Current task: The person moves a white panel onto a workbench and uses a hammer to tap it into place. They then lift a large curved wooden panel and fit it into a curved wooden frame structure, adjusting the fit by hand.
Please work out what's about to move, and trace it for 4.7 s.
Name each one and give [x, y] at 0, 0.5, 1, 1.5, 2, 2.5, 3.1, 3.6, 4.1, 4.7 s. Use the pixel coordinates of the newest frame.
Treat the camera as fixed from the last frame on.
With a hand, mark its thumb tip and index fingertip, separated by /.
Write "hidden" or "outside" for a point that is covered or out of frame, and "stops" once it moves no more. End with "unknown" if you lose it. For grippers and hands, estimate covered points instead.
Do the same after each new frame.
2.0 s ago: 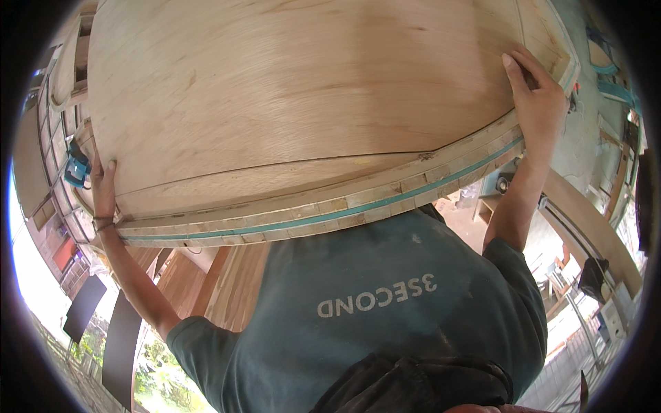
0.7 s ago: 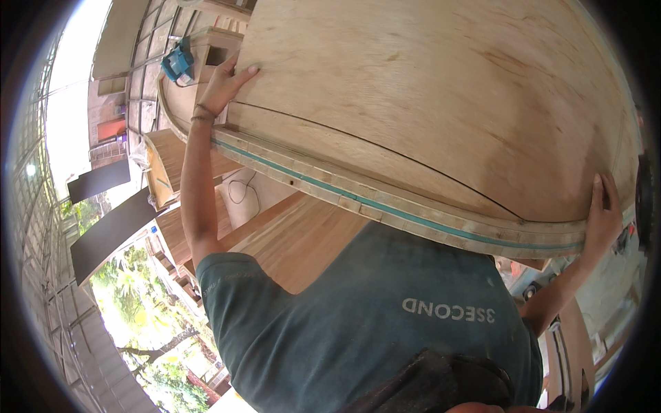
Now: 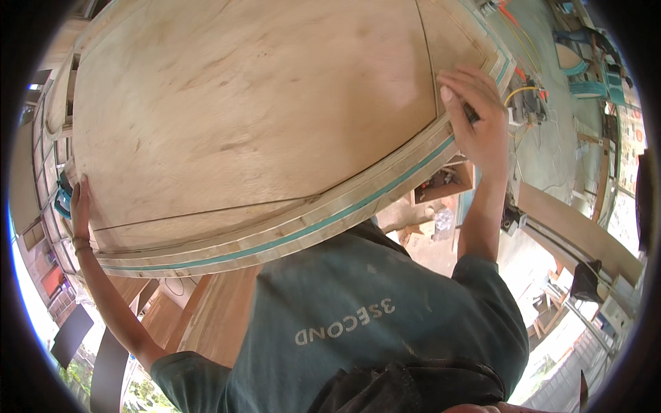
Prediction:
large curved plywood panel: [243, 108] [246, 88] [248, 84] [249, 84] [247, 86] [249, 90] [253, 98] [252, 100] [245, 118] [236, 127]
left hand: [84, 181]/[87, 179] [77, 166]/[81, 177] stops
right hand: [449, 92]/[444, 80] [447, 100]/[439, 86] [450, 105]/[439, 86] [451, 105]/[438, 86] [450, 103]/[439, 87] [448, 101]/[438, 87] [455, 99]/[438, 85] [452, 100]/[437, 81] [456, 98]/[437, 78] [458, 92]/[438, 74]

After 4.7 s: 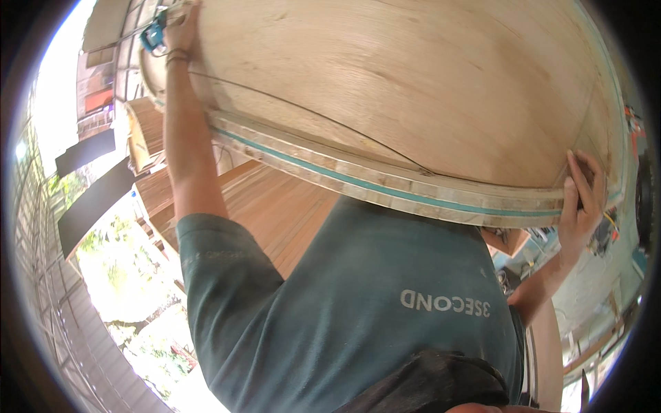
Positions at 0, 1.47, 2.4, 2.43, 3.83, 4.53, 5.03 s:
large curved plywood panel: [387, 62] [388, 32] outside outside outside [471, 6] [408, 12]
left hand: [193, 9]/[186, 17] outside [546, 14]/outside [546, 14]/outside [570, 57]/outside [550, 29]/outside outside
right hand: [575, 182]/[572, 155] [603, 170]/[606, 149] [610, 144]/[609, 104] [610, 144]/[609, 104] [610, 143]/[603, 101] [609, 141]/[603, 99] [611, 137]/[603, 96]

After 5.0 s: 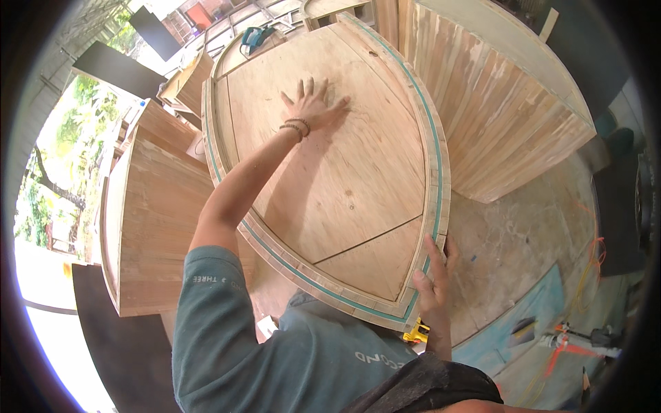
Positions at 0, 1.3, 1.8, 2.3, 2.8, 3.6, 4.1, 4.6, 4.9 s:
large curved plywood panel: [325, 139] [328, 135] [331, 143] [324, 141] [320, 148] [328, 123] [319, 141] [332, 149] [330, 154]
left hand: [349, 103]/[326, 79] [298, 85]/[276, 77] [290, 81]/[271, 68] [286, 89]/[269, 75] [296, 91]/[284, 70] [373, 152]/[372, 114] [359, 108]/[352, 82] [341, 109]/[340, 84] [325, 120]/[333, 88]
right hand: [421, 275]/[429, 238] [431, 273]/[444, 237] [426, 275]/[439, 241] [421, 278]/[432, 241] [415, 269]/[430, 227] [389, 250]/[399, 216] [403, 246]/[411, 213] [411, 240]/[418, 209] [410, 237]/[417, 206]

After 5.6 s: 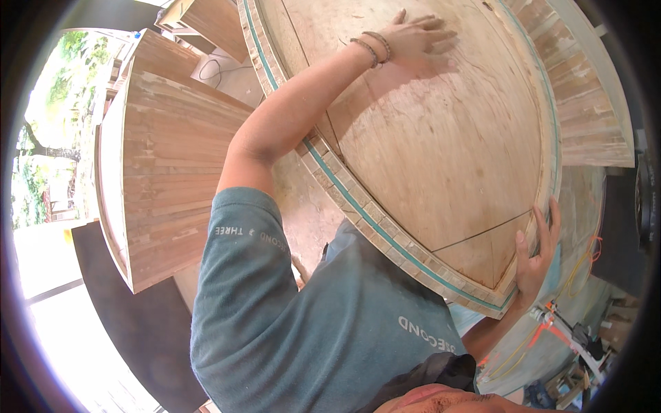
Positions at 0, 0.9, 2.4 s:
large curved plywood panel: [423, 103] [424, 83] [488, 99]
left hand: [449, 66]/[452, 35] [418, 43]/[419, 17] [510, 196]/[528, 152]
right hand: [524, 235]/[537, 205] [514, 235]/[529, 210] [510, 239]/[524, 214]

